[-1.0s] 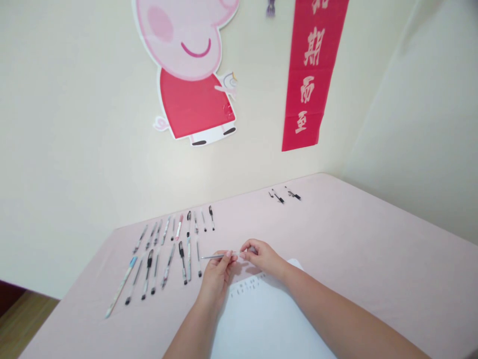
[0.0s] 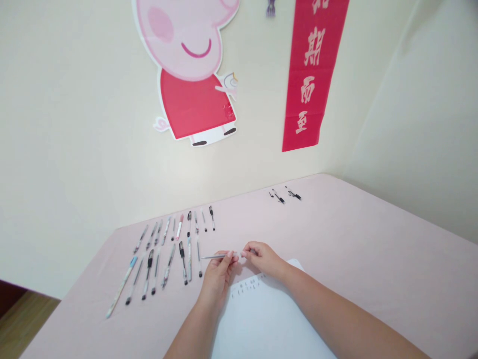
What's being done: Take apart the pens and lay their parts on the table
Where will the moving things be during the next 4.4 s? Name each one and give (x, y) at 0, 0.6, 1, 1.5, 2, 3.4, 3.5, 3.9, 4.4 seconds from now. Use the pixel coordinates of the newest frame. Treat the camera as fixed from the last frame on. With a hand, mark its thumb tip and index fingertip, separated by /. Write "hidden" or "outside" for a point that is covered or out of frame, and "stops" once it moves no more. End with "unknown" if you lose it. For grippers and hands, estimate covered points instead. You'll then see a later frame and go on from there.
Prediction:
thin clear pen: (219, 257) (218, 257) (218, 258) (216, 257) (219, 257) (237, 254) (235, 253) (240, 253) (267, 208)
left hand: (232, 252)/(230, 254) (233, 252)/(231, 254) (231, 252)/(230, 253) (228, 251)/(226, 252) (230, 252)/(227, 251) (245, 259)/(238, 271) (243, 258)/(238, 269) (244, 259)/(243, 257) (244, 261)/(244, 256)
right hand: (243, 255)/(244, 259) (243, 251)/(243, 259) (244, 255)/(245, 253) (251, 251)/(246, 251) (243, 252)/(244, 254) (237, 228)/(236, 233) (234, 233)/(234, 240) (234, 238)/(235, 245) (263, 199)/(265, 196)

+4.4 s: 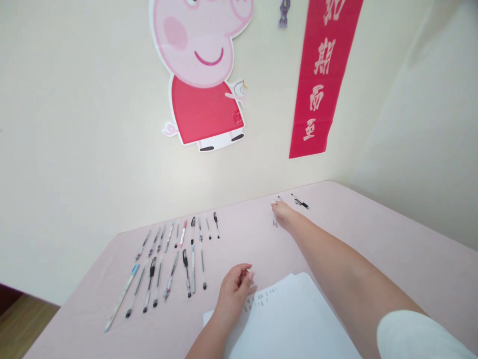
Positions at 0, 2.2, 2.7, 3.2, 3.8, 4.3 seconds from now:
right hand: (269, 206)/(271, 203) (269, 213)/(270, 205) (269, 214)/(269, 206) (270, 215)/(269, 207) (252, 268)/(243, 269) (253, 269)/(246, 269)

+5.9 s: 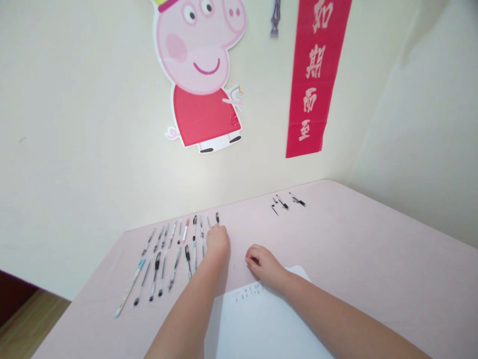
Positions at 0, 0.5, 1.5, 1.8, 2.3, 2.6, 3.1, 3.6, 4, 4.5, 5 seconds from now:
clear pen with black grip: (218, 221) (245, 240) (246, 268) (240, 286) (241, 294) (240, 297) (238, 301) (243, 302) (241, 289) stops
pen cap with black clip: (217, 215) (246, 224) (249, 255) (247, 254) (245, 256) (246, 258) (246, 255) (252, 250) (255, 251) (254, 256) hidden
left hand: (222, 233)/(225, 235) (242, 255)/(238, 252) (251, 266)/(250, 265) (248, 261)/(248, 270) (247, 261)/(250, 272) (248, 261)/(248, 272) (248, 261)/(250, 268) (250, 264)/(252, 270) (244, 264)/(244, 257) (245, 265)/(242, 259) (250, 266)/(246, 266)

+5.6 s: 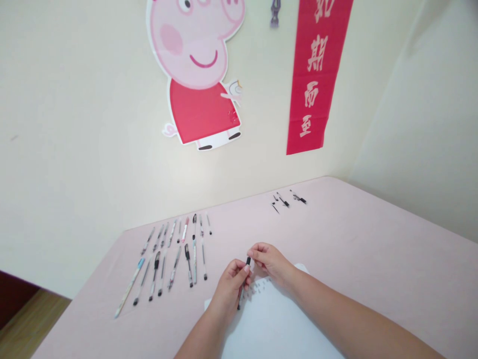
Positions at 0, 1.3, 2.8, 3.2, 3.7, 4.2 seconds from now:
silver pen tip cone: (250, 254) (250, 255) (249, 254) (251, 254) (252, 248) (258, 232)
right hand: (247, 251)/(252, 256) (247, 253)/(251, 256) (248, 253)/(248, 254) (250, 253)/(247, 253) (252, 246)/(253, 251) (261, 232)/(257, 233)

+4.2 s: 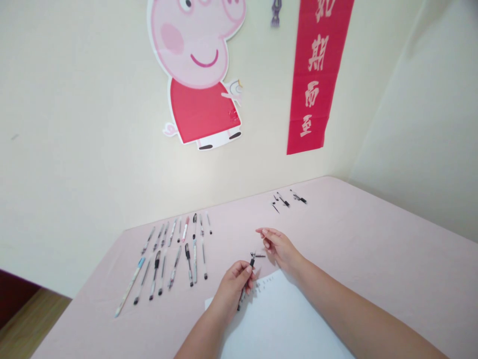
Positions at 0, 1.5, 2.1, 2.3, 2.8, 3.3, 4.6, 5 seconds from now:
clear pen with black grip: (245, 284) (245, 283) (245, 282) (245, 284) (246, 285) (248, 282) (245, 264) (253, 259)
silver pen tip cone: (258, 231) hidden hidden (259, 249) stops
black ink refill: (254, 254) (252, 251) (251, 251) (255, 249) (269, 232) (267, 256) (239, 260) (249, 256)
left hand: (254, 267)/(252, 273) (251, 264)/(251, 272) (251, 264)/(251, 272) (253, 266)/(252, 274) (255, 268)/(254, 275) (252, 266)/(254, 270) (243, 260)/(241, 263) (253, 268)/(248, 272)
right hand: (262, 232)/(257, 232) (255, 246)/(254, 252) (250, 246)/(252, 250) (257, 236)/(257, 241) (274, 219)/(273, 222) (259, 234)/(259, 238) (250, 268)/(243, 272) (258, 261)/(252, 265)

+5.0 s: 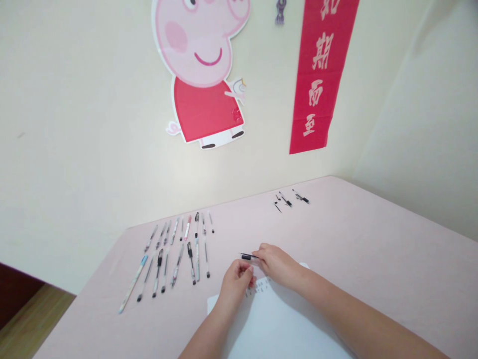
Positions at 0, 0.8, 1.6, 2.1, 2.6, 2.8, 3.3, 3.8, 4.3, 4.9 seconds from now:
clear pen with black grip: (255, 258) (258, 260) (258, 260) (255, 260) (257, 256) (260, 251) (264, 222) (261, 207) stops
right hand: (260, 260)/(254, 264) (264, 248)/(258, 248) (264, 247)/(265, 252) (261, 267)/(250, 257) (266, 269)/(253, 260) (265, 263)/(253, 254) (260, 235)/(262, 223) (253, 214)/(259, 206) (254, 210)/(260, 203) (254, 209)/(257, 201)

